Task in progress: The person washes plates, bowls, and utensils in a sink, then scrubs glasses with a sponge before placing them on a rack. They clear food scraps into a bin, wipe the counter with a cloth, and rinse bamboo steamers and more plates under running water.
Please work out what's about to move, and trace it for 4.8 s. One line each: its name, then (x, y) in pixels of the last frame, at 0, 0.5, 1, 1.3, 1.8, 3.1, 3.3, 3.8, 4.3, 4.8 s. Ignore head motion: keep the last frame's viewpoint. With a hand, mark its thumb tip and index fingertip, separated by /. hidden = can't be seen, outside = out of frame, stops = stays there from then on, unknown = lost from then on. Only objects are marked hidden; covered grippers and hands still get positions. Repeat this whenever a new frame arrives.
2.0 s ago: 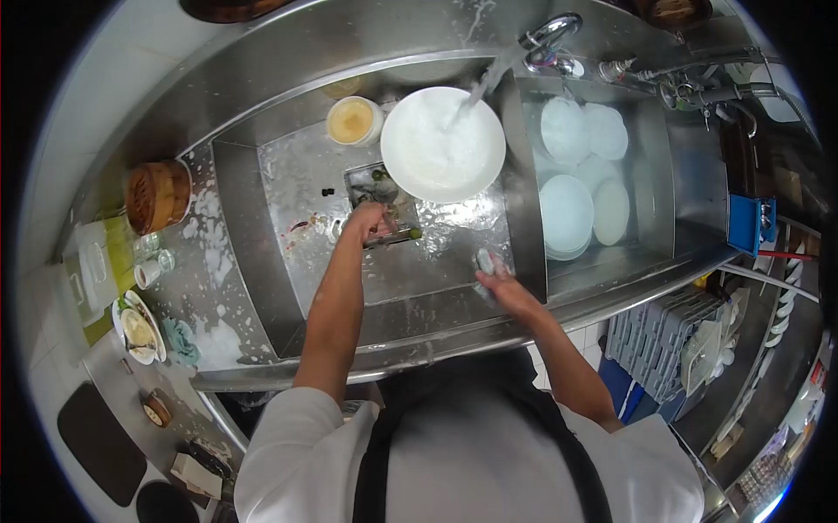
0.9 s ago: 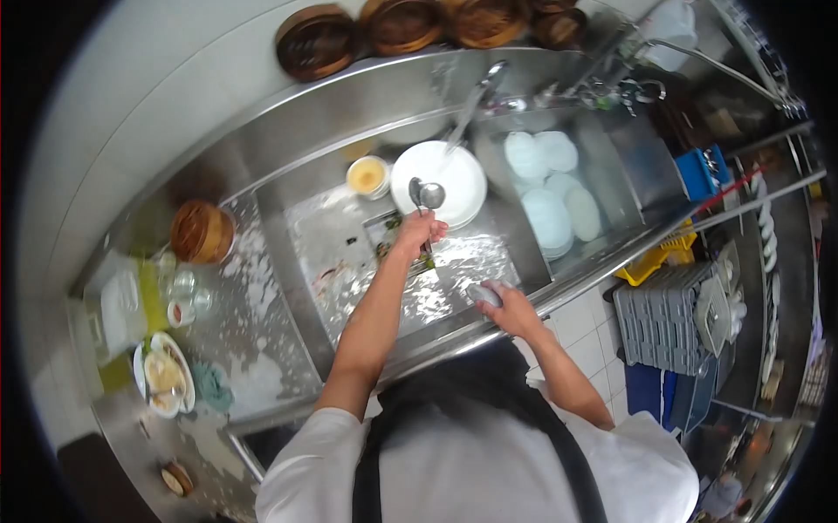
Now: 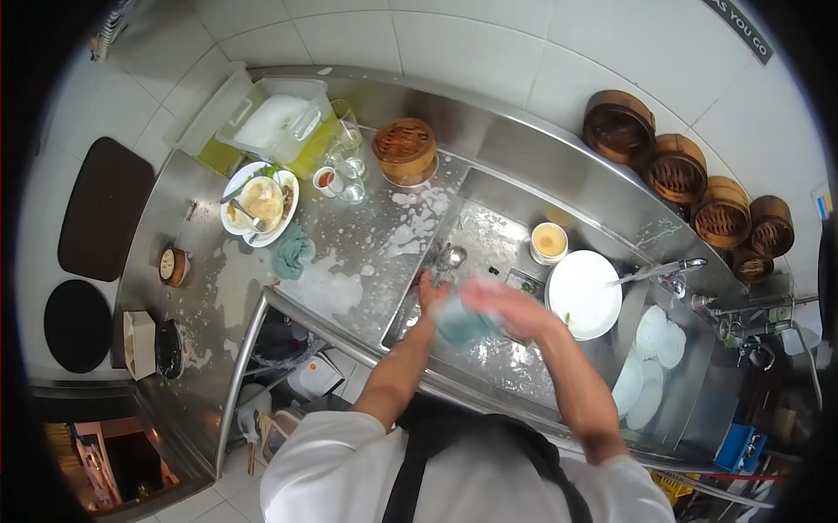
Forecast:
green scouring sponge: (462, 320) (271, 108) stops
stack of round white plates: (584, 295) (584, 295) (591, 295) (589, 294) (614, 303) (661, 391) (658, 393) (651, 394) (674, 399) hidden
left hand: (446, 276)/(434, 264) (475, 284)/(479, 281) (571, 285)/(552, 272) (570, 276)/(559, 271) (592, 300)/(591, 305) (662, 381)/(655, 364) (659, 384)/(651, 370) (652, 386)/(647, 380) (663, 280)/(661, 278) (294, 106)/(287, 95)
right hand: (470, 292)/(457, 295) (547, 248)/(541, 246) (597, 316)/(609, 322) (602, 310)/(595, 312) (627, 331)/(646, 327) (655, 400)/(647, 400) (653, 401)/(649, 404) (643, 416)/(645, 413) (676, 296)/(671, 294) (650, 252)/(650, 250)

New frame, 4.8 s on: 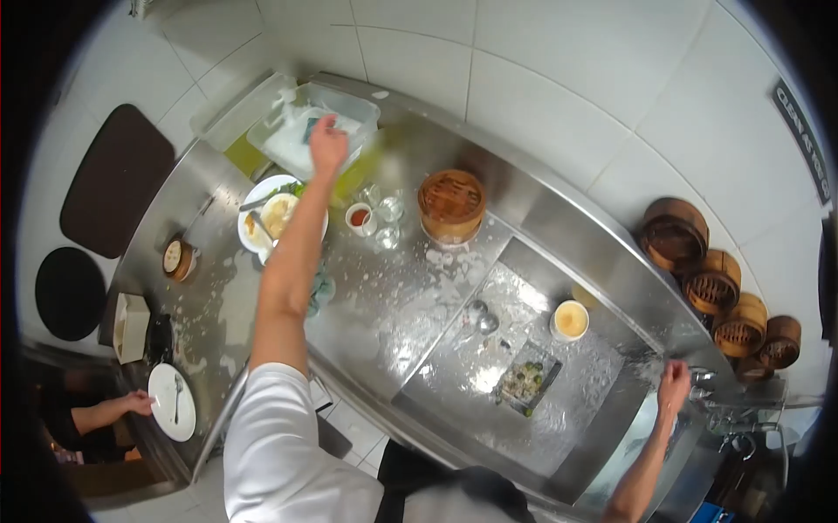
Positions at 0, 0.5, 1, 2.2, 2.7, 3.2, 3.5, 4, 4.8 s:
green scouring sponge: (316, 129) (318, 135) (305, 138) hidden hidden (412, 320) (404, 311) (389, 219) (442, 318)
white oval plate with a fork: (172, 401) (172, 401) (172, 401) (185, 352) (225, 263) stops
clear drinking glass: (386, 237) (386, 237) (386, 237) (387, 229) (403, 285) (396, 302) (407, 317) (362, 287) (340, 251)
clear drinking glass: (390, 208) (390, 208) (390, 208) (390, 208) (390, 208) (390, 208) (390, 208) (390, 208) (420, 300)
left hand: (341, 130)/(336, 115) (319, 146)/(320, 125) (317, 152)/(305, 146) (197, 369)/(198, 360) (303, 302)/(314, 301) (384, 282)/(390, 279) (407, 317)/(402, 298) (353, 286)/(352, 271) (404, 272)/(418, 276)
right hand: (668, 358)/(668, 355) (700, 431)/(713, 406) (588, 383)/(589, 367) (365, 229)/(366, 226) (392, 300)/(394, 292) (407, 315)/(414, 298) (410, 313)/(405, 296) (387, 226)/(392, 210) (438, 312)/(445, 296)

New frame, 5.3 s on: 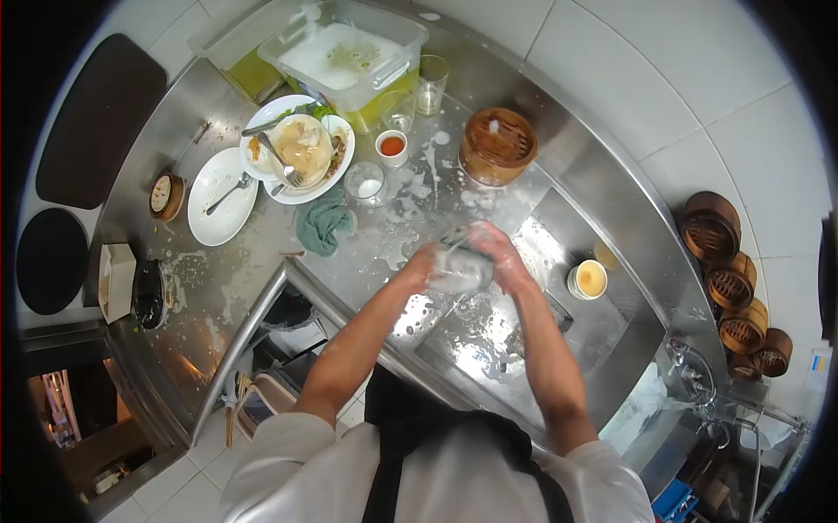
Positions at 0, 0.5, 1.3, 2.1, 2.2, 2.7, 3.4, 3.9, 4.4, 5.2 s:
green scouring sponge: (465, 248) (402, 93) (525, 280) (468, 174) (425, 171) (442, 208) (462, 256) (460, 99) (468, 169) (473, 250)
clear drinking glass: (457, 269) (382, 227) (369, 225) stops
clear drinking glass: (398, 112) (394, 108) (487, 247) (430, 237) (408, 256) (457, 257) (398, 133) stops
small white sauce cup: (392, 148) (392, 148) (392, 148) (392, 148) (392, 148) (473, 228) (455, 229) (458, 231) (467, 240) (461, 236)
left hand: (451, 253)/(459, 244) (384, 242)/(370, 219) (492, 217)/(506, 222) (434, 230)/(432, 209) (412, 235)/(409, 210) (472, 259)/(497, 258) (394, 125)/(388, 109) (427, 234)/(457, 256) (467, 243)/(448, 212) (468, 224)/(458, 217)
right hand: (467, 252)/(455, 235) (392, 109)/(393, 96) (520, 273)/(526, 256) (461, 175)/(466, 161) (426, 165)/(430, 143) (473, 250)/(475, 239) (457, 260)/(468, 242) (456, 94)/(480, 86) (345, 89)/(349, 79) (463, 262)/(463, 256)

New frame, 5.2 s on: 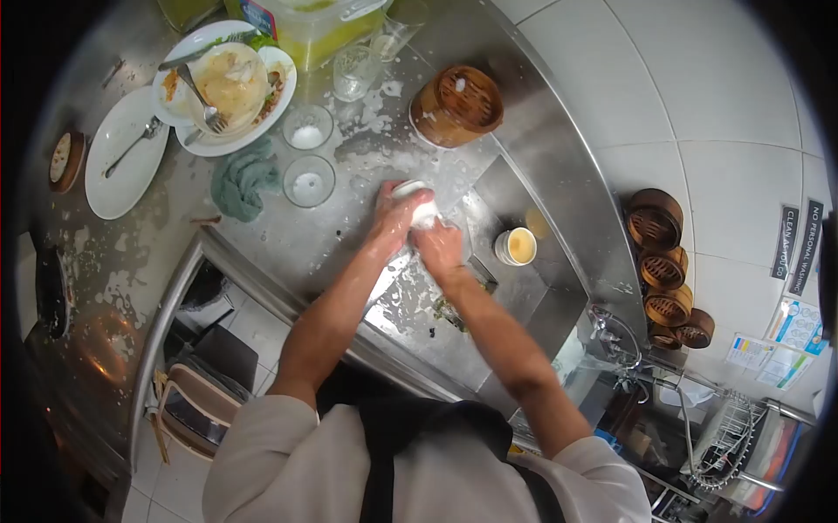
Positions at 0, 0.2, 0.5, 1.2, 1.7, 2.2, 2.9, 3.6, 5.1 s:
green scouring sponge: (424, 216) (426, 224) (458, 221) (445, 190) (457, 97) (489, 159) (528, 255) (547, 319) (532, 287)
tall clear drinking glass: (399, 26) (399, 26) (399, 26) (399, 26) (399, 26) (410, 40) (592, 295) (569, 313) (558, 338)
small white sauce cup: (414, 200) (416, 199) (404, 198) (434, 211) (399, 207) (372, 153) stops
left hand: (429, 189)/(411, 178) (428, 188)/(411, 179) (401, 167)/(405, 172) (423, 213)/(422, 204) (388, 193)/(392, 175) (390, 182)/(356, 153) (605, 316)/(621, 281) (604, 305)/(600, 290) (583, 357)/(575, 304)
right hand: (412, 229)/(411, 222) (421, 209)/(411, 203) (441, 229)/(447, 208) (467, 199)/(441, 189) (427, 80)/(443, 87) (412, 41)/(421, 29) (603, 338)/(609, 291) (593, 378)/(600, 358) (568, 353)/(584, 344)

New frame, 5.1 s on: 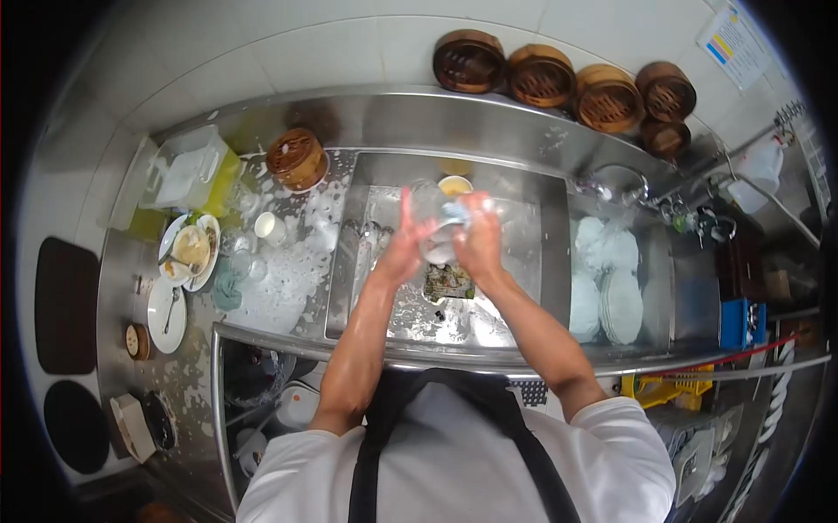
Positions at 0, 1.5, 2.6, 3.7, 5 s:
green scouring sponge: (461, 213) (177, 178) stops
clear drinking glass: (253, 268) hidden hidden (239, 263) (249, 247)
tall clear drinking glass: (432, 229) (281, 245) hidden (273, 240) (607, 280)
left hand: (437, 221)/(414, 190) (290, 252)/(283, 252) (638, 214)/(642, 212) (230, 247)/(226, 222) (232, 241)/(229, 236)
right hand: (452, 232)/(447, 211) (308, 206)/(308, 202) (626, 275)/(619, 271) (278, 260)/(288, 216) (583, 303)/(608, 301)

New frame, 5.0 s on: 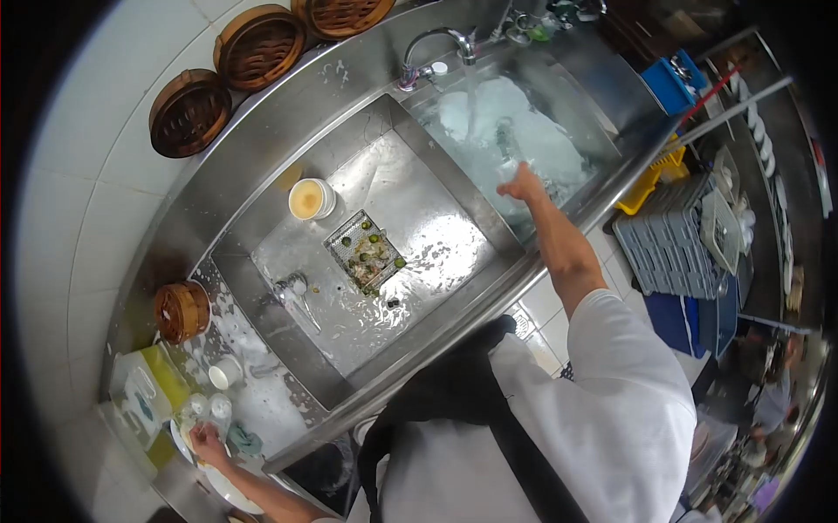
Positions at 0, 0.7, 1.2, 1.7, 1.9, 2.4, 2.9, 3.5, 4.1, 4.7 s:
clear drinking glass: (199, 405) (380, 199) (395, 201) (516, 127) (510, 129) (540, 139) (561, 146) (618, 118) (669, 96) (688, 156)
clear drinking glass: (220, 408) (412, 229) (423, 219) (537, 158) (532, 158) hidden hidden hidden (674, 116) (688, 168)
clear drinking glass: hidden (383, 227) (396, 228) hidden hidden hidden hidden hidden (674, 82) (755, 274)
tall clear drinking glass: (508, 146) (498, 191) (568, 182) (561, 151) (563, 105) (617, 148) (700, 213) (711, 259) (721, 279) hidden
left hand: (207, 419)/(203, 418) (396, 221)/(388, 214) (406, 219)/(400, 206) (531, 147)/(525, 141) (525, 146)/(518, 138) (516, 152)/(512, 146) (558, 143)/(555, 134) (553, 138)/(552, 133) (684, 110)/(681, 100) (700, 161)/(695, 154)
right hand: (502, 187)/(525, 164) (493, 186)/(495, 140) (578, 144)/(555, 153) (547, 140)/(564, 124) (563, 128)/(576, 94) (615, 115)/(592, 128) (715, 206)/(700, 205) (723, 257)/(709, 254) (719, 280)/(729, 285) (751, 283)/(745, 281)

